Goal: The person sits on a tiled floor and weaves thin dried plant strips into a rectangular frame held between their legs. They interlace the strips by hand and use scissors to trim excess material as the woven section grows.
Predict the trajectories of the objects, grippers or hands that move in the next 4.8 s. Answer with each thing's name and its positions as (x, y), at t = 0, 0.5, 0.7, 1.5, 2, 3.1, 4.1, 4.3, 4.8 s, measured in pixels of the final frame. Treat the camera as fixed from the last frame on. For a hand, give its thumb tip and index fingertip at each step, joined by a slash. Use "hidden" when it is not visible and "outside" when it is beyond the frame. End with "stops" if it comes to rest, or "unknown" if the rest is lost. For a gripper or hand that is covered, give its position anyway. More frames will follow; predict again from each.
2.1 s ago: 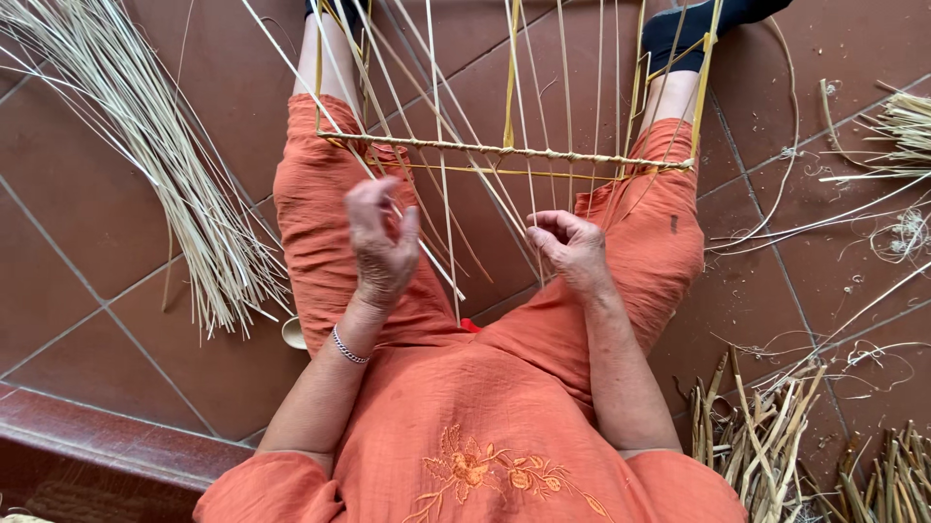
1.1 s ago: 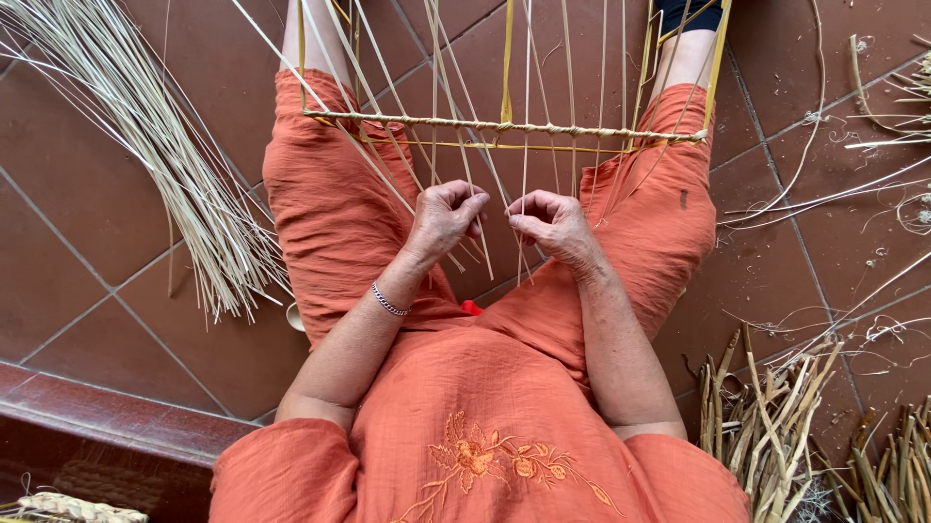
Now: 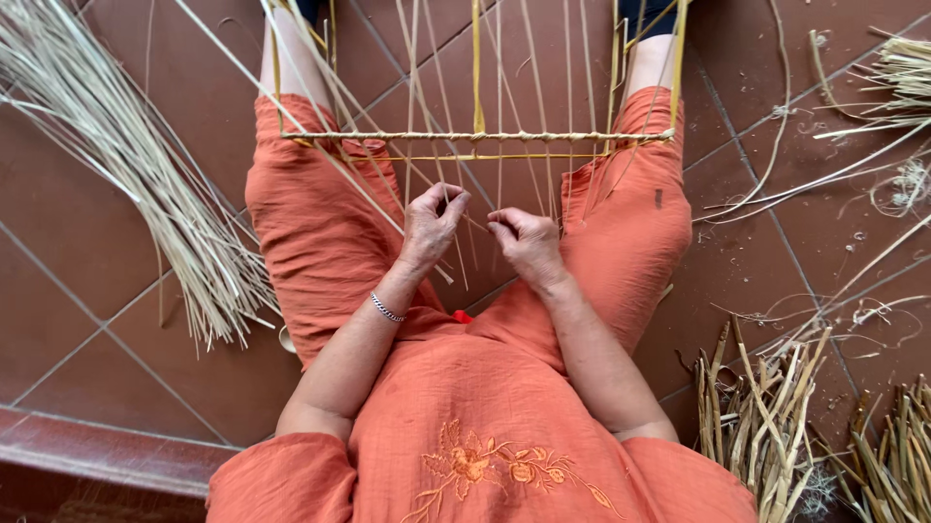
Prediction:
yellow wire frame with attached plant strips: (477, 76) (468, 69) (464, 70) (459, 75) (456, 73) (494, 25) (496, 30) (485, 30) (480, 40)
left hand: (466, 197)/(465, 196) (500, 223)/(498, 198) (521, 202)/(511, 183) (530, 205)/(526, 185) (521, 188)/(518, 187) (310, 84)/(286, 75) outside (521, 30)/outside outside
right hand: (490, 224)/(490, 211) (573, 199)/(572, 187) (536, 202)/(533, 193) (601, 179)/(603, 163) (584, 173)/(597, 164) (695, 137)/(734, 118) (593, 60)/(637, 17) (560, 67)/(604, 15) (539, 49)/(559, 12)

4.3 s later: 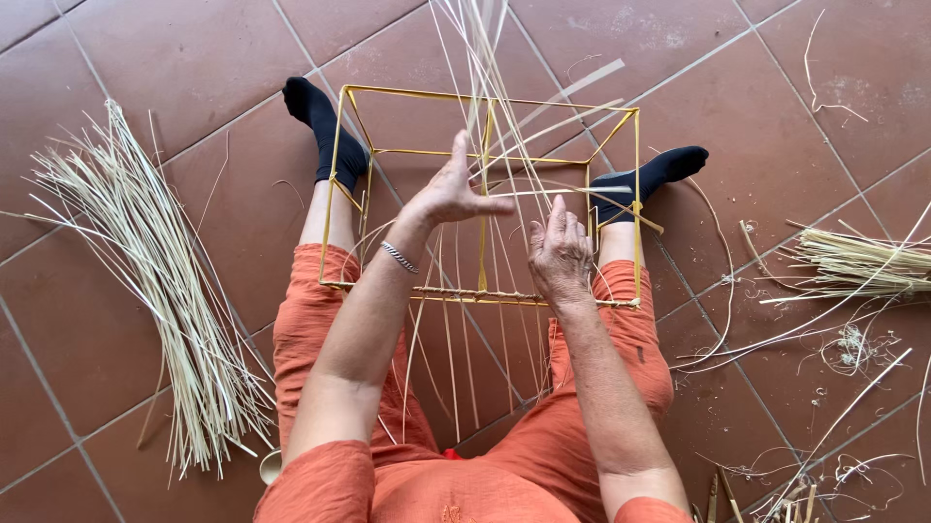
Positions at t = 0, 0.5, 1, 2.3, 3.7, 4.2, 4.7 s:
yellow wire frame with attached plant strips: (484, 199) (480, 205) (481, 199) (475, 159) (551, 119) (546, 134) (490, 163)
left hand: (509, 200)/(458, 118) (457, 162)/(458, 171) (513, 150)/(475, 146) (490, 91)/(493, 112) (591, 50)/(576, 53) (555, 100)/(545, 100) (489, 130)/(479, 131)
right hand: (536, 224)/(563, 195) (522, 211)/(534, 191) (505, 216)/(527, 194) (634, 231)/(632, 214) (554, 295)/(553, 285) (694, 363)/(684, 354) (694, 408)/(686, 407)

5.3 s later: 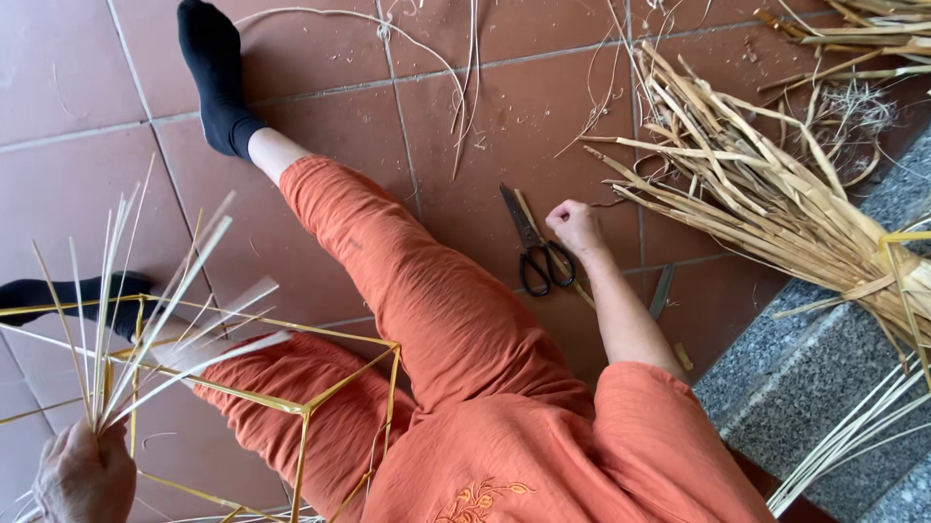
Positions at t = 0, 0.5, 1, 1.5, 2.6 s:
yellow wire frame with attached plant strips: (189, 400) (148, 423) (138, 427) (120, 441) (142, 482)
long curved plant strip: (396, 29) (396, 29) (396, 29) (345, 43) (221, 245)
left hand: (117, 430)/(115, 438) (108, 426)/(100, 450) (116, 440)/(108, 447) (108, 437)/(78, 439) (123, 410)/(130, 408)
right hand: (550, 216)/(553, 214) (455, 155)/(455, 150) (455, 124)/(450, 113) (444, 151)/(436, 150) (165, 393)/(140, 406)

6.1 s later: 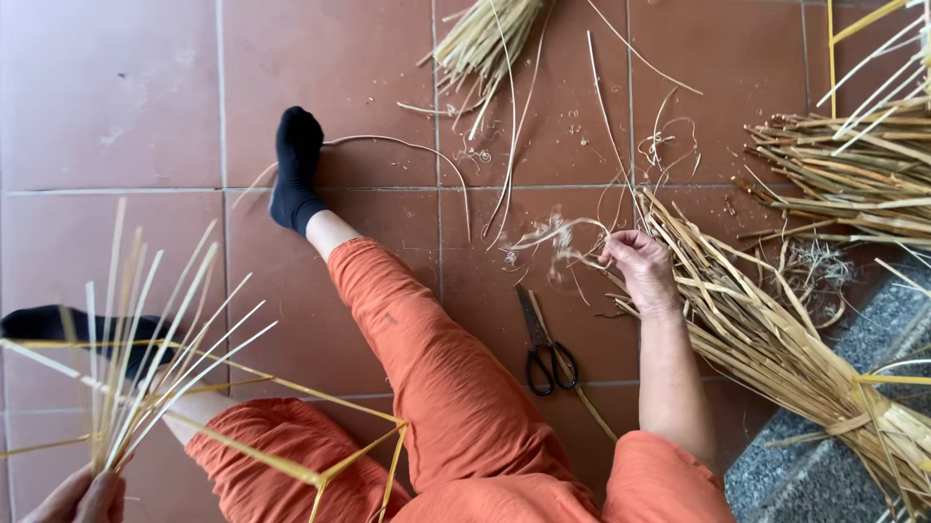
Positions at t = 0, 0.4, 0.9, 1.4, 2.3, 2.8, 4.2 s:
yellow wire frame with attached plant strips: hidden outside outside outside outside outside (222, 490)
tangle of thin plant fibre: (564, 240) (475, 299) (141, 502) (169, 459) (200, 437) (176, 476) (252, 409)
right hand: (608, 245)/(607, 241) (483, 283)/(490, 288) (167, 479)/(137, 490) (157, 472)/(148, 464) (285, 406)/(258, 396) (197, 483)/(188, 484) (246, 373)/(243, 371)

